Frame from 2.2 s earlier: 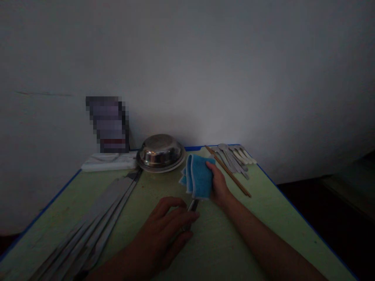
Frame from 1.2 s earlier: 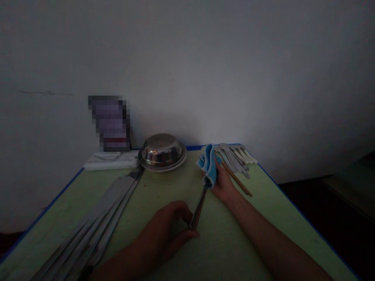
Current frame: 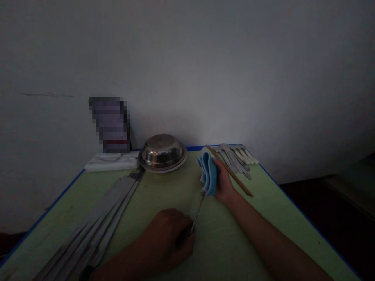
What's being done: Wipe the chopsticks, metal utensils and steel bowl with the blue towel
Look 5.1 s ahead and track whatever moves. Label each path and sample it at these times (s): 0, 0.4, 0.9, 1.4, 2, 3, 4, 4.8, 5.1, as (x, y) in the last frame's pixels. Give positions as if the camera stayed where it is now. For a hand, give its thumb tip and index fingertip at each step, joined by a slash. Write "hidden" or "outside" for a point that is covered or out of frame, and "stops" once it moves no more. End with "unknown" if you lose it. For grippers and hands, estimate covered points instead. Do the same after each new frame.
steel table knife: (202, 199) (201, 198) (200, 197) (199, 197) (197, 195) (198, 198) (193, 192) (201, 188) (199, 188)
left hand: (189, 237)/(188, 242) (191, 232)/(186, 238) (193, 228)/(189, 231) (193, 219)/(187, 226) (191, 218)/(186, 222) (194, 221)/(189, 223) (188, 208)/(193, 190) (186, 210)/(192, 202) (185, 209)/(191, 202)
right hand: (212, 160)/(204, 163) (211, 160)/(203, 164) (211, 160)/(203, 163) (212, 160)/(201, 161) (212, 160)/(203, 160) (211, 160)/(202, 160) (212, 159)/(203, 158) (222, 157)/(210, 156) (218, 157)/(207, 158)

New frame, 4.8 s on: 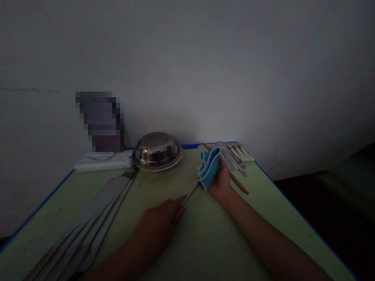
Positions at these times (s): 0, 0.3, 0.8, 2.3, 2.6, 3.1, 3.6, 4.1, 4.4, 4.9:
blue towel: (209, 167) (205, 167) (202, 168) (244, 115) (239, 119) (217, 125) (205, 129) (230, 124) (213, 128) (201, 130)
steel table knife: (196, 187) (194, 187) (194, 190) (203, 135) (200, 134) (189, 141) (187, 149) (198, 142) (191, 146) (185, 147)
left hand: (181, 209)/(187, 201) (180, 208)/(186, 200) (182, 210)/(187, 214) (154, 165)/(146, 185) (164, 161)/(158, 172) (162, 172)/(155, 179) (185, 164)/(177, 172) (172, 167)/(162, 179) (174, 167)/(164, 178) (178, 162)/(167, 175)
right hand: (218, 155)/(206, 154) (214, 155)/(202, 156) (212, 155)/(203, 156) (254, 96)/(250, 112) (257, 99)/(241, 115) (229, 107)/(224, 121) (216, 106)/(210, 120) (244, 105)/(236, 118) (227, 107)/(222, 122) (214, 115)/(202, 117)

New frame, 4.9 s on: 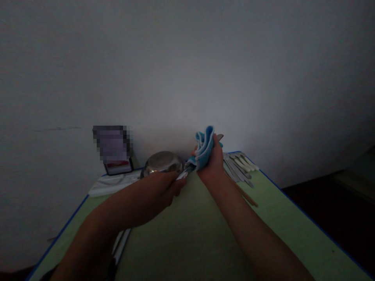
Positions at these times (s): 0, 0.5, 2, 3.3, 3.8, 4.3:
blue towel: (203, 149) (216, 143) (216, 140) (222, 140) (204, 151) (217, 145)
steel table knife: (189, 169) (195, 164) (193, 163) (196, 166) (185, 174) (194, 166)
left hand: (184, 184)/(175, 197) (178, 195)/(175, 191) (162, 196)/(170, 179) (162, 206)/(163, 193) unknown
right hand: (213, 134)/(202, 137) (227, 134)/(217, 133) (227, 128)/(219, 126) (228, 128)/(224, 133) (211, 135)/(209, 144) (223, 131)/(219, 138)

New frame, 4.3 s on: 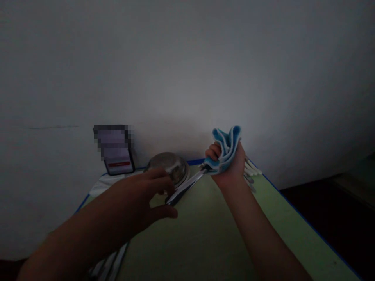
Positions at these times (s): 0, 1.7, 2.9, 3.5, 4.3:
blue towel: (225, 151) (202, 174) (218, 186) (212, 189) (208, 186)
steel table knife: (201, 173) (203, 201) (208, 214) (205, 214) (203, 213)
left hand: (176, 212)/(173, 199) (202, 232)/(202, 232) (199, 238)/(202, 250) (198, 234)/(203, 235) (196, 237)/(201, 232)
right hand: (231, 136)/(228, 144) (212, 158)/(205, 160) (221, 174)/(219, 181) (215, 175)/(208, 180) (217, 175)/(208, 174)

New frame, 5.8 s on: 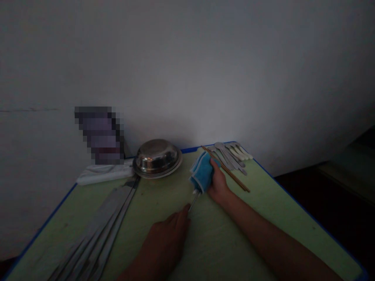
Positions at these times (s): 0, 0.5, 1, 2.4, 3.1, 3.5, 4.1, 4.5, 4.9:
blue towel: (202, 173) (201, 174) (200, 174) (187, 178) (185, 180) (204, 169) (203, 170) (202, 171) (200, 168)
steel table knife: (195, 197) (194, 199) (194, 199) (188, 191) (188, 194) (198, 196) (195, 196) (194, 197) (192, 190)
left hand: (182, 225)/(191, 208) (183, 221)/(191, 206) (189, 220)/(193, 207) (185, 205)/(184, 226) (185, 202)/(186, 223) (190, 224)/(180, 247) (189, 218)/(193, 214) (189, 220)/(192, 213) (186, 217)/(192, 213)
right hand: (210, 160)/(204, 160) (213, 159)/(203, 160) (202, 161)/(200, 161) (188, 180)/(187, 169) (192, 172)/(187, 169) (206, 163)/(202, 162) (206, 160)/(199, 162) (205, 160)/(199, 162) (203, 162)/(197, 162)

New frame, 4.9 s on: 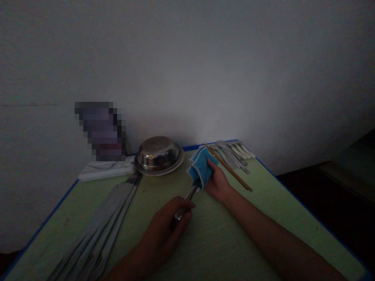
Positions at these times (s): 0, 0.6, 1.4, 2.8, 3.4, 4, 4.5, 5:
blue towel: (202, 166) (192, 174) stops
steel table knife: (195, 188) (192, 199) (191, 202) (192, 203) (193, 201) stops
left hand: (189, 215)/(194, 211) (193, 219)/(199, 215) (190, 221)/(200, 217) (189, 223)/(199, 220) (190, 227)/(199, 219) (191, 220)/(199, 199) (191, 220)/(195, 192) (190, 220)/(195, 192)
right hand: (205, 160)/(199, 160) (197, 164)/(192, 163) stops

